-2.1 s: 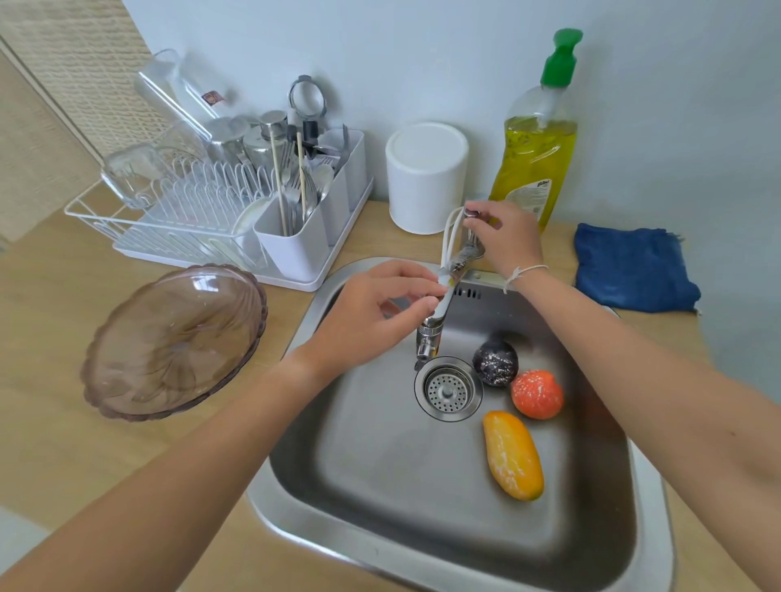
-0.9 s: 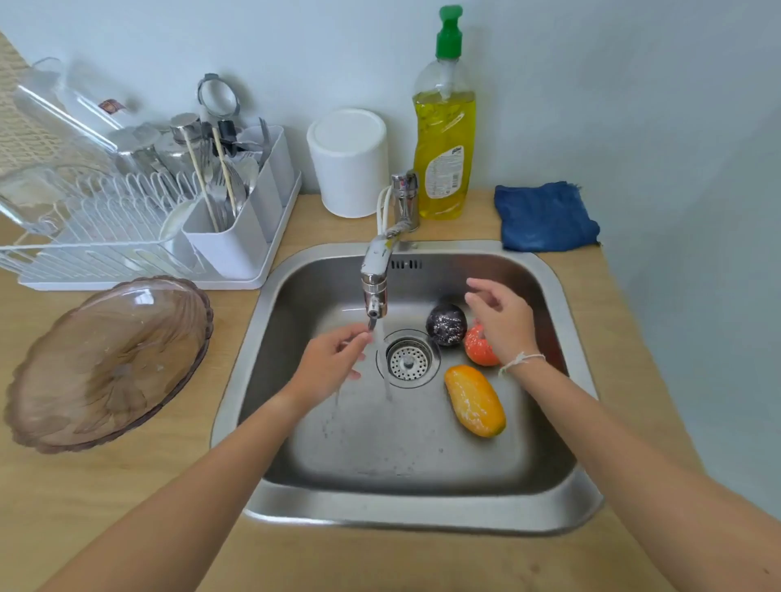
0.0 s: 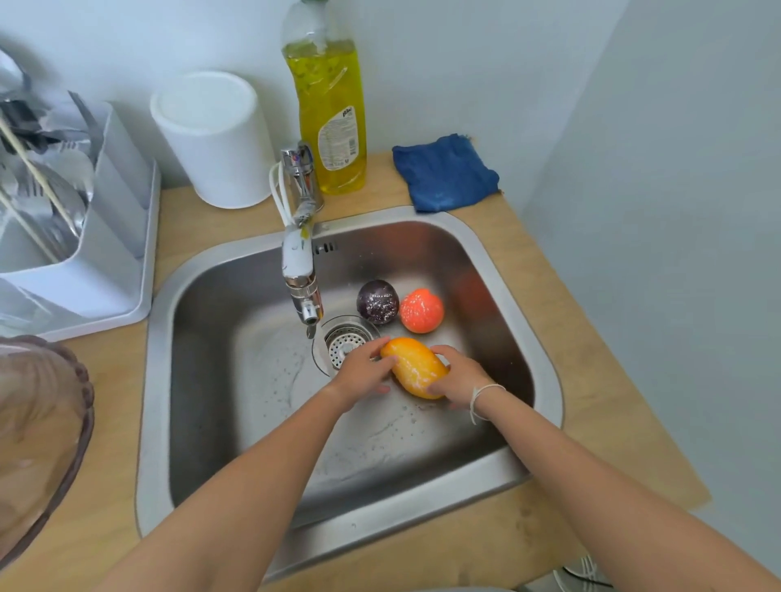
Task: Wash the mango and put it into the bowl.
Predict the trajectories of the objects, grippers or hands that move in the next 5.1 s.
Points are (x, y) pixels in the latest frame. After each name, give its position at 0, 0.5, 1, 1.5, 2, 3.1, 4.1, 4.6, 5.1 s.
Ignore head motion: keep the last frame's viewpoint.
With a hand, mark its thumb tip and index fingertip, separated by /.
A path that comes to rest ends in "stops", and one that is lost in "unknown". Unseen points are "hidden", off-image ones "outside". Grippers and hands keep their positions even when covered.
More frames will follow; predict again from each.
yellow mango: (415, 367) (342, 368) (322, 382) (324, 389) (322, 386) (331, 380) (327, 375) (323, 372) (317, 380)
left hand: (396, 357)/(390, 336) (315, 366)/(310, 354) (298, 377)/(290, 366) (300, 371)/(303, 376) (305, 371)/(303, 371) (298, 377)/(295, 360) (295, 373)/(302, 364) (284, 376)/(291, 357) (284, 374)/(277, 362)
right hand: (426, 388)/(428, 349) (366, 374)/(363, 344) (353, 355)/(350, 357) (346, 373)/(347, 360) (342, 382)/(340, 356) (362, 352)/(357, 358) (373, 357)/(364, 344) (366, 357)/(362, 344) (363, 365)/(359, 354)

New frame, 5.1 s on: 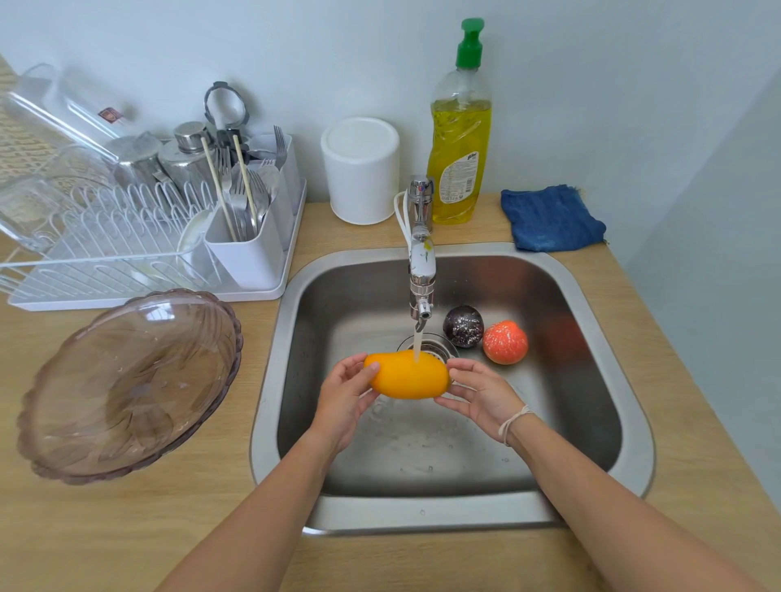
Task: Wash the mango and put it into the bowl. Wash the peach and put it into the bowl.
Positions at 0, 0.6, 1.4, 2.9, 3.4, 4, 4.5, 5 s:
yellow mango: (408, 375) (408, 384) (381, 367) (260, 295) (200, 337) (173, 338) (147, 346) (147, 346)
left hand: (377, 367)/(371, 355) (382, 371)/(376, 362) (365, 345)/(366, 316) (161, 306)/(151, 276) (102, 364)/(99, 334) (144, 327)/(146, 307) (424, 396)/(430, 385) (493, 360)/(479, 352)
right hand: (446, 375)/(443, 365) (434, 382)/(428, 367) (398, 392)/(396, 372) (250, 309)/(250, 293) (170, 342)/(167, 317) (242, 326)/(229, 301) (480, 383)/(475, 364) (515, 347)/(518, 324)

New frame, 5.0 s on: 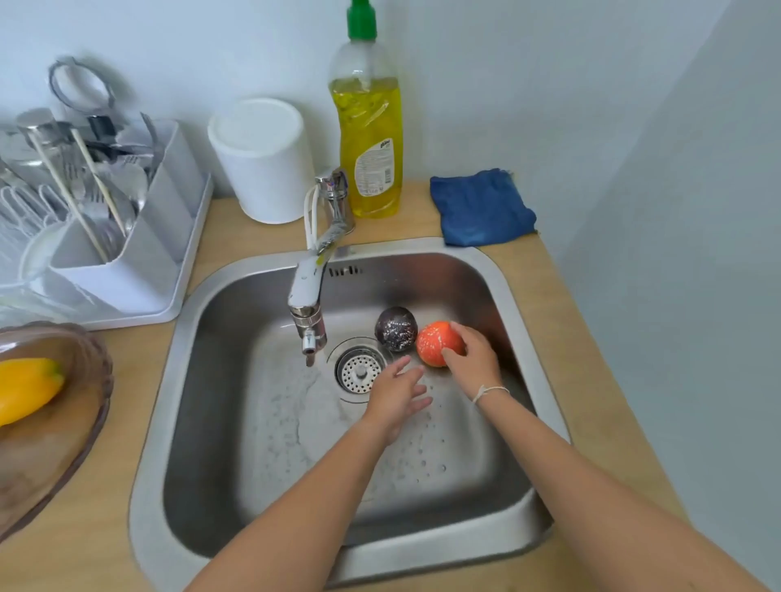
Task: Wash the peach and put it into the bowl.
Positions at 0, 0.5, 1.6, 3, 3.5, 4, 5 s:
red-orange peach: (438, 343) (437, 348) (322, 392) (336, 404) (334, 398) (323, 405) (336, 393)
left hand: (422, 369)/(411, 358) (429, 362)/(423, 354) (296, 402)/(293, 390) (303, 402)/(305, 391) (315, 412)/(312, 384) (299, 397)/(303, 380) (308, 404)/(299, 374)
right hand: (445, 353)/(449, 325) (445, 351)/(447, 327) (328, 413)/(338, 386) (326, 404)/(338, 385) (342, 396)/(346, 378) (313, 439)/(331, 383) (341, 392)/(349, 384)

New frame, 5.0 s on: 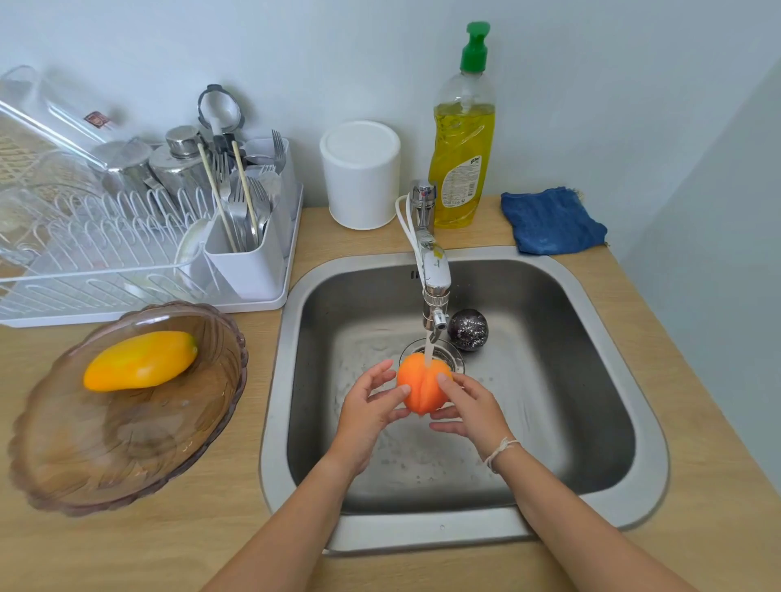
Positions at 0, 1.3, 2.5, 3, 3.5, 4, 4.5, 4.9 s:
red-orange peach: (423, 382) (420, 396) (413, 386) (408, 393) (389, 396) (382, 387) (211, 351) (158, 397)
left hand: (408, 386)/(396, 360) (406, 389)/(401, 378) (405, 391)/(401, 367) (396, 404)/(398, 372) (370, 424)/(370, 388) (359, 405)/(358, 371) (151, 374)/(146, 345) (92, 427)/(92, 398)
right hand: (435, 378)/(437, 373) (439, 399)/(436, 380) (427, 389)/(426, 374) (422, 414)/(425, 389) (402, 429)/(405, 396) (394, 418)/(397, 384) (208, 373)/(211, 334) (146, 412)/(148, 377)

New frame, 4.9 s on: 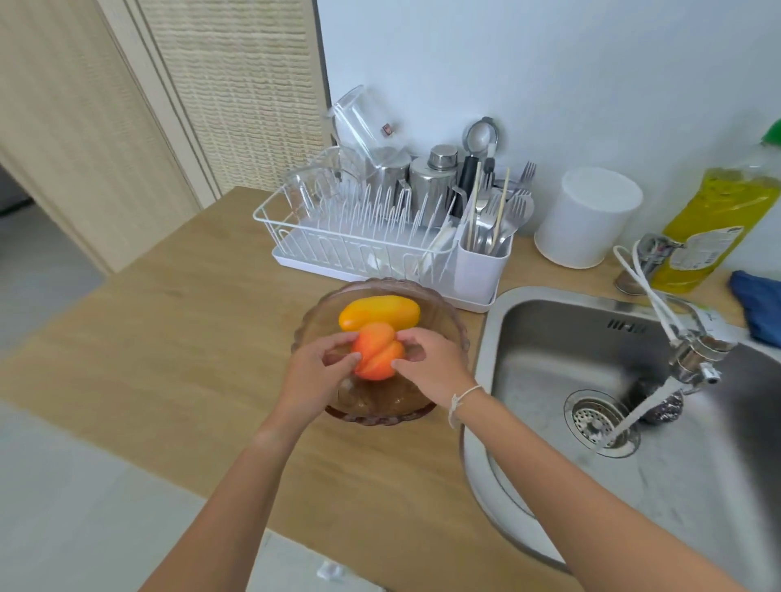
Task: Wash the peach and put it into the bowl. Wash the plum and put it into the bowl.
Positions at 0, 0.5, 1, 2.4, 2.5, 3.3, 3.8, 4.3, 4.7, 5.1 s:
red-orange peach: (377, 352) (375, 357) (371, 376) stops
dark purple plum: (657, 402) (657, 402) (657, 402) (662, 419) (660, 427) (610, 437) (620, 438) (610, 437) (620, 445) (624, 431)
left hand: (357, 355)/(358, 333) (384, 328)/(388, 310) (628, 441)/(641, 432) (646, 414)/(634, 401) (642, 421)/(632, 408) (591, 421)/(589, 418) (594, 424)/(596, 431) (587, 417)/(588, 428) (597, 425)/(613, 421) (609, 423)/(607, 416)
right hand: (391, 359)/(392, 332) (432, 347)/(430, 323) (671, 438)/(673, 425) (688, 418)/(674, 405) (686, 426)/(672, 411) (641, 439)/(637, 427) (651, 440)/(643, 424) (633, 446)/(630, 417) (648, 427)/(631, 439) (646, 435)/(630, 425)

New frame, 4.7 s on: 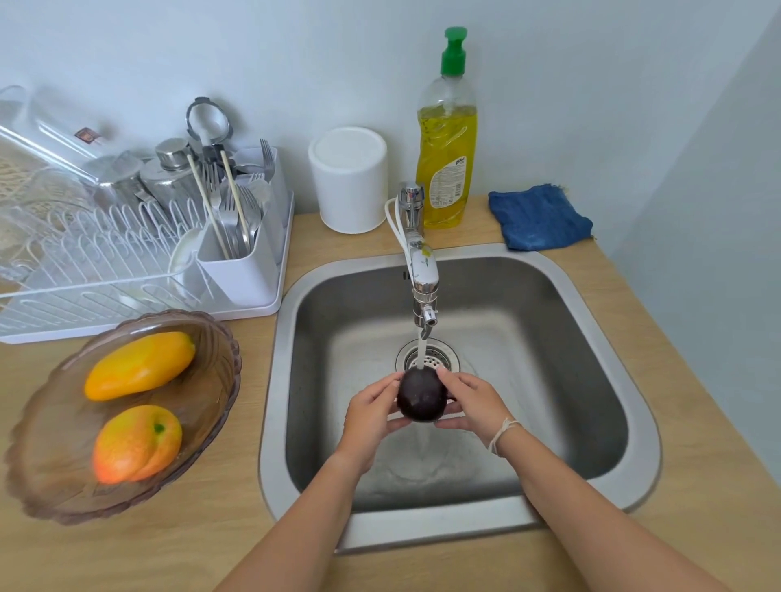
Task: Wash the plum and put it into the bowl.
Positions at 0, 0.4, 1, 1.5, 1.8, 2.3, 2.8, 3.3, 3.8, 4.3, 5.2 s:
left hand: (397, 384)/(411, 373) (403, 379)/(407, 370) (399, 382)/(410, 378) (394, 379)/(413, 383) (408, 388)/(406, 372) (413, 389)/(413, 374) (401, 380)/(408, 380) (402, 392)/(407, 366) (412, 395)/(408, 367) (410, 389)/(410, 376) (403, 385)/(404, 374)
right hand: (436, 368)/(430, 383) (436, 375)/(429, 369) (438, 370)/(434, 394) (428, 385)/(423, 371) (438, 375)/(433, 369) (445, 365)/(428, 392) (431, 393)/(428, 366) (432, 376)/(428, 360) (434, 375)/(423, 366) (437, 373)/(428, 360) (425, 392)/(422, 371)

